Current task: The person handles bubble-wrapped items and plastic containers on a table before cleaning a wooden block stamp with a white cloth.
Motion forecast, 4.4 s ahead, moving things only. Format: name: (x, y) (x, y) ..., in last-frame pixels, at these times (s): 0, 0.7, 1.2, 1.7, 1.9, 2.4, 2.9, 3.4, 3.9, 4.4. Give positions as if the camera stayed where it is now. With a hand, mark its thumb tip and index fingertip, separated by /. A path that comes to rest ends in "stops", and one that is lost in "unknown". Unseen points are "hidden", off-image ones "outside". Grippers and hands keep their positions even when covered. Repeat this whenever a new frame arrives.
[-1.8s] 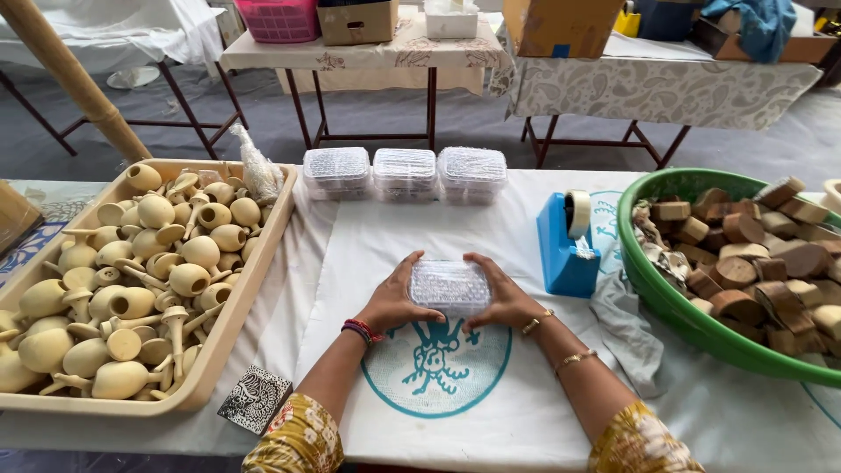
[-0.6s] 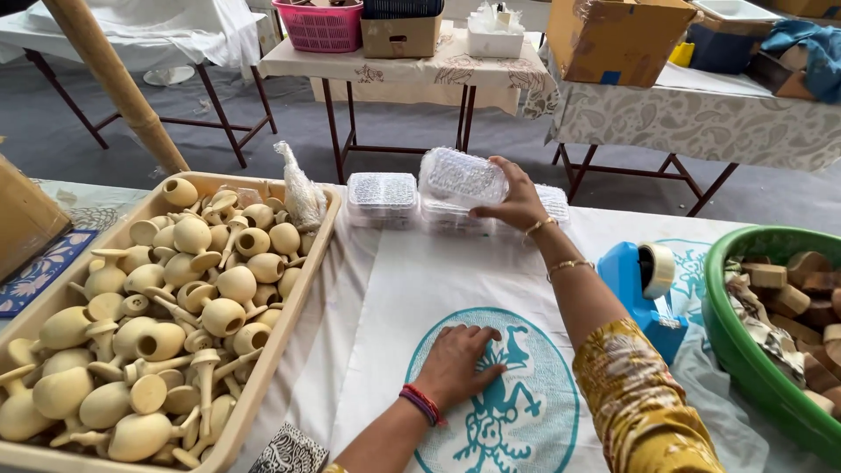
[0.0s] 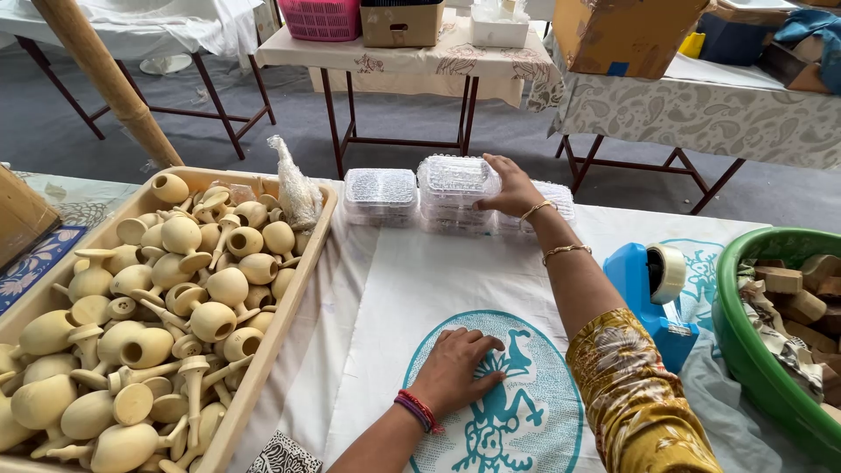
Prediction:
bubble-wrapped plastic container: (459, 180) (489, 194) stops
dark carved wooden block stamp: hidden hidden hidden outside outside (556, 382) (543, 361) (520, 344) (507, 333) (506, 332)
round wooden stamp with white floral face: hidden hidden outside outside outside outside outside outside outside (567, 354)
left hand: (505, 377)/(501, 350) (525, 382)/(521, 350) outside/(517, 449) (577, 382)/(571, 329) (543, 302)/(537, 278) (494, 307)/(497, 292) (553, 393)/(559, 342) (514, 363)/(532, 318) (500, 354)/(515, 298) (517, 361)/(513, 303)
right hand: (473, 211)/(484, 153) (606, 298)/(597, 244) outside outside outside (557, 387)/(546, 356) (705, 337)/(713, 311) outside outside (579, 353)/(581, 328)

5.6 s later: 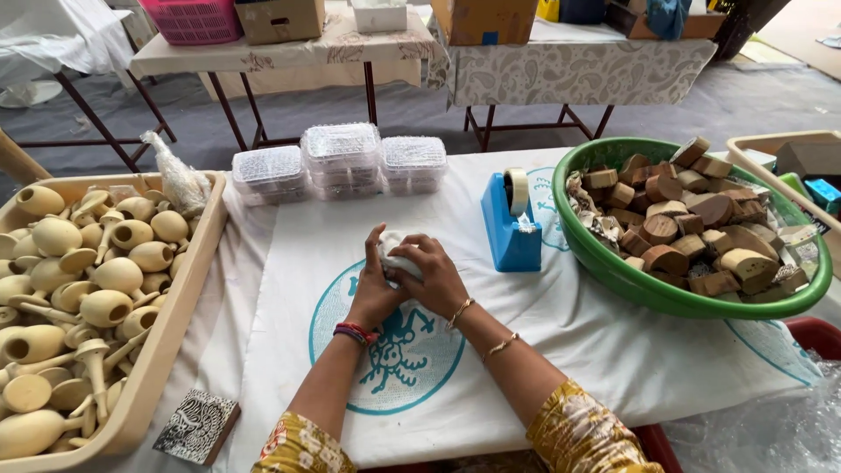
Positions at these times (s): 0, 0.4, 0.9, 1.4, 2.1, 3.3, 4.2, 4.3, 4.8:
dark carved wooden block stamp: (392, 275) (392, 272) (400, 269) (398, 268) (395, 267) (385, 257) stops
left hand: (419, 288)/(381, 225) (422, 276)/(386, 233) (428, 285)/(384, 220) (399, 284)/(394, 247) (415, 284)/(394, 233) (355, 245)/(391, 235) (353, 249)/(382, 237) stops
right hand: (398, 273)/(392, 250) (398, 268)/(402, 232) (407, 257)/(405, 239) (397, 285)/(394, 273) (404, 264)/(400, 249) (397, 260)/(400, 249) (396, 262)/(398, 253) (383, 276)/(385, 265) (382, 283)/(382, 272)

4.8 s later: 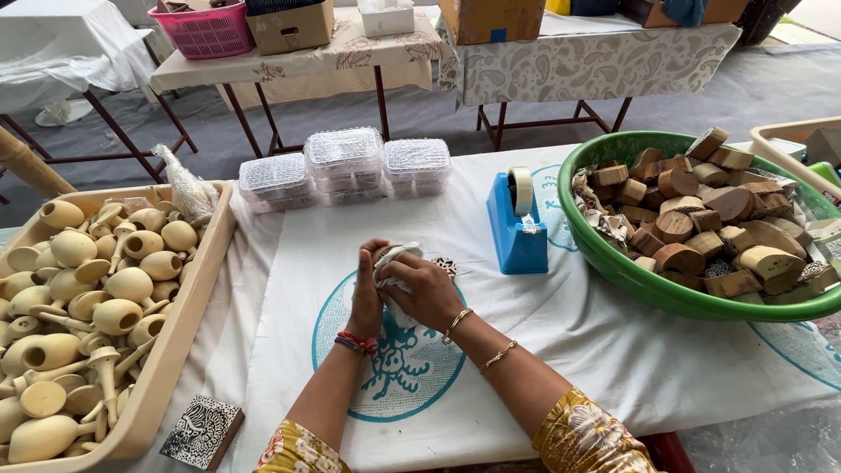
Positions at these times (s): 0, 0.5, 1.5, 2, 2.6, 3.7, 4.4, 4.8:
dark carved wooden block stamp: (383, 259) (385, 258) (390, 262) (394, 266) (389, 274) (389, 273) (388, 281) (395, 262)
white cleaning cloth: (397, 267) (408, 274) (405, 278) (419, 266) (404, 273) (406, 275) (409, 278) (411, 270)
left hand: (359, 257)/(387, 244) (355, 254)/(382, 239) (367, 258)/(394, 244) (368, 255)/(396, 243) (371, 261)/(378, 242) (375, 251)/(371, 238) (376, 249)/(372, 238) (385, 252)/(393, 253)
right hand: (385, 288)/(385, 276) (393, 276)/(396, 266) (401, 265)/(406, 253) (414, 253)/(418, 244) (391, 290)/(388, 256) (393, 290)/(390, 259) (397, 292)/(392, 267) (401, 262)/(405, 263)

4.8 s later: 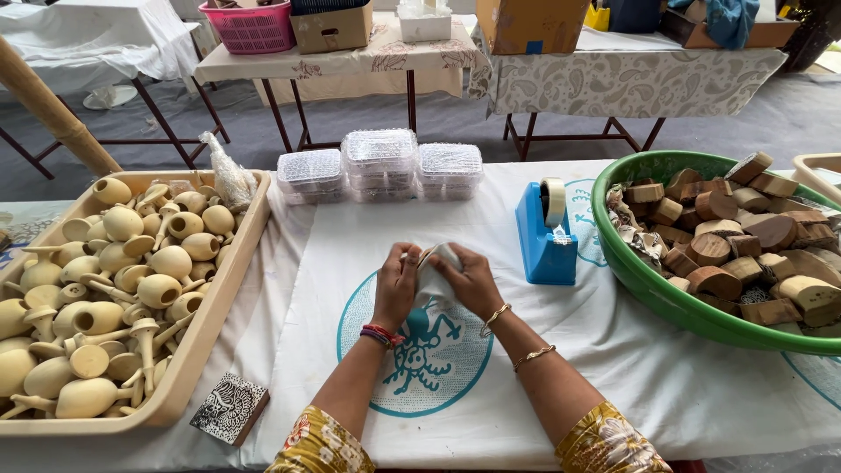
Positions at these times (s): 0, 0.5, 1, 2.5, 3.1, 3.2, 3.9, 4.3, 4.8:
dark carved wooden block stamp: (422, 261) (429, 253) (431, 250) (437, 253) (435, 257) (434, 258) (432, 262) (446, 263) (424, 250)
white cleaning cloth: (438, 271) (443, 262) (445, 262) (448, 276) (434, 271) (443, 262) (442, 247) (461, 250) (448, 251)
left hand: (413, 251)/(419, 253) (429, 261)/(435, 252) (427, 257)/(434, 249) (435, 261)/(441, 251) (432, 262)/(436, 244) (439, 267)/(446, 248) (431, 261)/(434, 249) (450, 276)/(453, 258) (419, 256)/(424, 238)
right hand: (428, 262)/(431, 264) (435, 258)/(434, 235) (433, 265)/(432, 238) (451, 241)/(438, 243) (438, 251)/(435, 228) (439, 252)/(434, 233) (456, 239)/(457, 217) (454, 236)/(455, 245) (435, 261)/(441, 252)

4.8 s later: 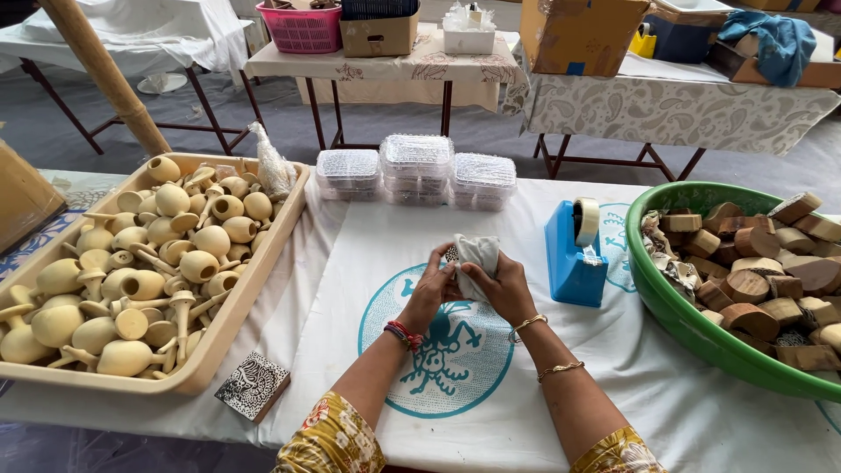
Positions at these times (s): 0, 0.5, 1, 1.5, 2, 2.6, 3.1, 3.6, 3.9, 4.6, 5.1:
dark carved wooden block stamp: (453, 256) (447, 262) (445, 263) (440, 251) (462, 277) (469, 276) (463, 278) (459, 267) (471, 272) (467, 272) (449, 265)
white cleaning cloth: (477, 260) (471, 263) (469, 266) (500, 245) (472, 255) (486, 265) (478, 264) (484, 291) (490, 294) (489, 287) (508, 262)
left hand: (449, 262)/(454, 245) (445, 253)/(459, 259) (445, 253)/(460, 261) (449, 256)/(442, 246) (477, 288)/(471, 278) (480, 288)/(475, 265) (476, 284)/(471, 270) (470, 276)/(463, 248) (482, 288)/(473, 256) (483, 284)/(471, 254) (468, 269)/(453, 249)
right hand: (463, 269)/(470, 261) (462, 288)/(464, 268) (458, 288)/(466, 267) (496, 260)/(497, 255) (460, 269)/(469, 231) (480, 255)/(476, 245) (469, 263)/(466, 248) (482, 266)/(465, 261) (486, 260)/(470, 268) (484, 261)/(471, 263) (522, 240)/(512, 233)

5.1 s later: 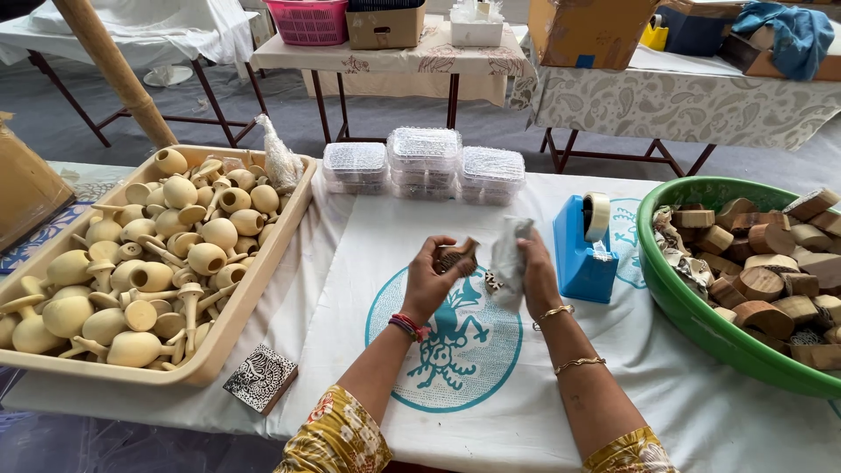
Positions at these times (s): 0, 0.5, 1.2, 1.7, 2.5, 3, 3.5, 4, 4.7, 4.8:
dark carved wooden block stamp: (451, 259) (457, 259) (463, 265) (458, 249) (463, 258) (456, 251) (475, 257) (453, 249) stops
white cleaning cloth: (510, 256) (484, 279) (486, 267) (489, 264) (489, 277) (477, 272) (492, 269) (475, 277) (482, 263) (483, 259)
left hand: (469, 262)/(455, 243) (466, 261)/(462, 241) (463, 264)/(458, 239) (465, 261)/(450, 246) (466, 264)/(465, 238) (455, 251)/(456, 238) (464, 259)/(468, 255) (459, 255)/(454, 237) stops
right hand: (524, 234)/(514, 227) (472, 260)/(475, 255) (477, 255)/(478, 249) (473, 258)/(481, 249) (477, 256)/(472, 255) (474, 258)/(469, 246) (478, 266)/(477, 257) (465, 264)/(464, 267) (468, 275)/(474, 260) (467, 273)/(476, 257)

